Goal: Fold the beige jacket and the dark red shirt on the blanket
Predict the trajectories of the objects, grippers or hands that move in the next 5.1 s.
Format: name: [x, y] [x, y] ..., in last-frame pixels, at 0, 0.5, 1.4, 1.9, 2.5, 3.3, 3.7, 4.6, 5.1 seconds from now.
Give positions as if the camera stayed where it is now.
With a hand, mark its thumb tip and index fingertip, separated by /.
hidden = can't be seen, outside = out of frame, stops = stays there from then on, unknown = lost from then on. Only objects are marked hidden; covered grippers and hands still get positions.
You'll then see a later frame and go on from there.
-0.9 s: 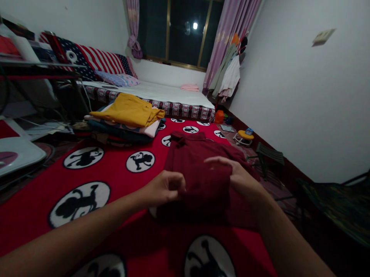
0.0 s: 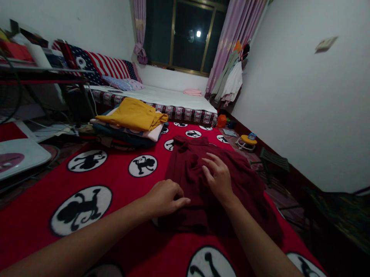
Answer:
dark red shirt: [213, 186] [214, 188] [216, 189] [211, 186] [211, 181] [206, 176] [206, 177] [210, 177] [206, 185]
left hand: [188, 198]/[181, 204] [184, 143]/[185, 139] [185, 144]/[184, 138] [190, 174]/[191, 164] [194, 177]/[194, 161] [194, 177]/[194, 163] [194, 175]/[194, 163] [195, 176]/[193, 161] [184, 165]/[183, 152]

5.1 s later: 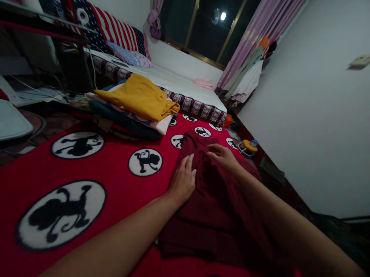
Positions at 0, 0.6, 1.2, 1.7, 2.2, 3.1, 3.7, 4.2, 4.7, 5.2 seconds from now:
dark red shirt: [217, 199] [219, 199] [221, 201] [221, 199] [225, 203] [224, 199] [214, 193] [217, 193] [215, 200] [213, 197]
left hand: [194, 169]/[195, 154] [194, 170]/[194, 167] [194, 165]/[194, 164] [194, 166]/[197, 160] [191, 218]/[201, 211] [206, 197]/[210, 180] [208, 198]/[210, 181] [208, 198]/[210, 182] [204, 184]/[207, 175] [202, 187]/[202, 190]
right hand: [207, 152]/[206, 147] [214, 172]/[216, 166] [225, 169]/[226, 168] [220, 171]/[220, 164] [227, 228]/[210, 209] [227, 195]/[221, 186] [248, 179]/[248, 179] [253, 179]/[251, 178] [221, 169]/[217, 162] [233, 193]/[233, 186]

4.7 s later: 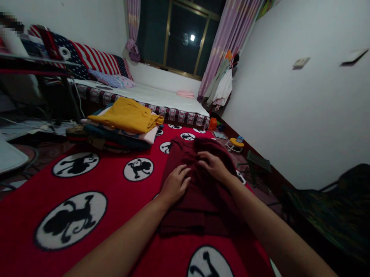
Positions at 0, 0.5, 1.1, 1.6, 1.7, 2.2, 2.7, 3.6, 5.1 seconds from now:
dark red shirt: [201, 189] [201, 188] [199, 189] [200, 188] [199, 189] [198, 190] [200, 188] [196, 191] [201, 196]
left hand: [190, 178]/[192, 170] [190, 181]/[190, 184] [189, 181]/[190, 183] [189, 186]/[192, 186] [189, 188]/[194, 186] [190, 190]/[194, 186] [184, 207]/[193, 209] [201, 144]/[203, 143] [176, 225]/[186, 228]
right hand: [202, 163]/[199, 158] [216, 181]/[216, 176] [210, 186]/[211, 179] [214, 191]/[212, 180] [214, 192]/[212, 181] [221, 203]/[220, 186] [227, 208]/[222, 207] [227, 212]/[221, 215] [223, 220]/[214, 218]

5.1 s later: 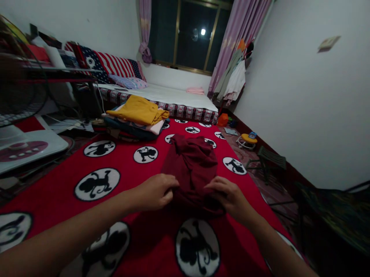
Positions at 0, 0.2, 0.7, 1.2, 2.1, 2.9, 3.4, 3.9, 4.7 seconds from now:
dark red shirt: [192, 174] [191, 184] [192, 185] [191, 182] [186, 186] [188, 186] [191, 184] stops
left hand: [169, 193]/[178, 197] [176, 217]/[173, 213] [189, 177]/[194, 173] [190, 179]/[197, 179] [178, 168]/[184, 161] [198, 211]/[201, 199] [196, 210]/[189, 207] [197, 206]/[193, 204] [201, 207]/[202, 203]
right hand: [209, 193]/[203, 192] [203, 208]/[201, 208] [206, 163]/[204, 159] [180, 133]/[174, 123] [210, 201]/[205, 203] [202, 145]/[201, 146] [212, 145]/[215, 146] [213, 160]/[210, 158] [205, 159]/[204, 153]

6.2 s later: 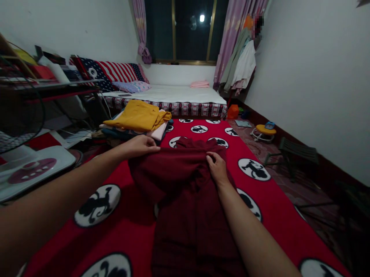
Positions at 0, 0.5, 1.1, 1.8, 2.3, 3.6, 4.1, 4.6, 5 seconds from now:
dark red shirt: [191, 196] [191, 201] [194, 201] [198, 201] [199, 203] [195, 200] [202, 206] stops
left hand: [160, 148]/[154, 150] [148, 190]/[152, 177] [127, 171]/[130, 176] [184, 156]/[184, 155] [189, 156]/[192, 152] [139, 174]/[134, 179] [207, 201]/[211, 197] [196, 187]/[198, 179] [187, 178]/[187, 168]
right hand: [208, 156]/[206, 153] [207, 158]/[203, 157] [208, 158]/[204, 156] [214, 151]/[213, 145] [215, 160]/[214, 150] [186, 185]/[190, 169] [249, 163]/[222, 159] [218, 186]/[213, 177] [215, 159]/[215, 153]

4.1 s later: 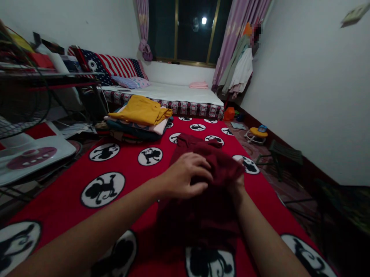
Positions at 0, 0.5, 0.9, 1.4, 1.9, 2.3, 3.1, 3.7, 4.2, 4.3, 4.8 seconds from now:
dark red shirt: [199, 191] [199, 191] [199, 192] [198, 190] [198, 191] [198, 190] [198, 193] [200, 197] [202, 199] [202, 200] [202, 205]
left hand: [205, 182]/[209, 180] [194, 176]/[197, 169] [186, 169]/[187, 160] [184, 161]/[184, 161] [178, 166]/[184, 164] [185, 186]/[200, 177] [175, 191]/[184, 195] [185, 165]/[189, 158] [177, 190]/[187, 189] [175, 210]/[189, 210] [189, 217]/[189, 220]
right hand: [241, 156]/[218, 154] [214, 176]/[209, 168] [212, 153]/[212, 148] [208, 140]/[208, 142] [206, 151]/[206, 147] [215, 192]/[217, 189] [225, 196]/[219, 186] [211, 162]/[207, 156] [234, 197]/[220, 187] [244, 217]/[225, 211] [233, 220]/[222, 220]

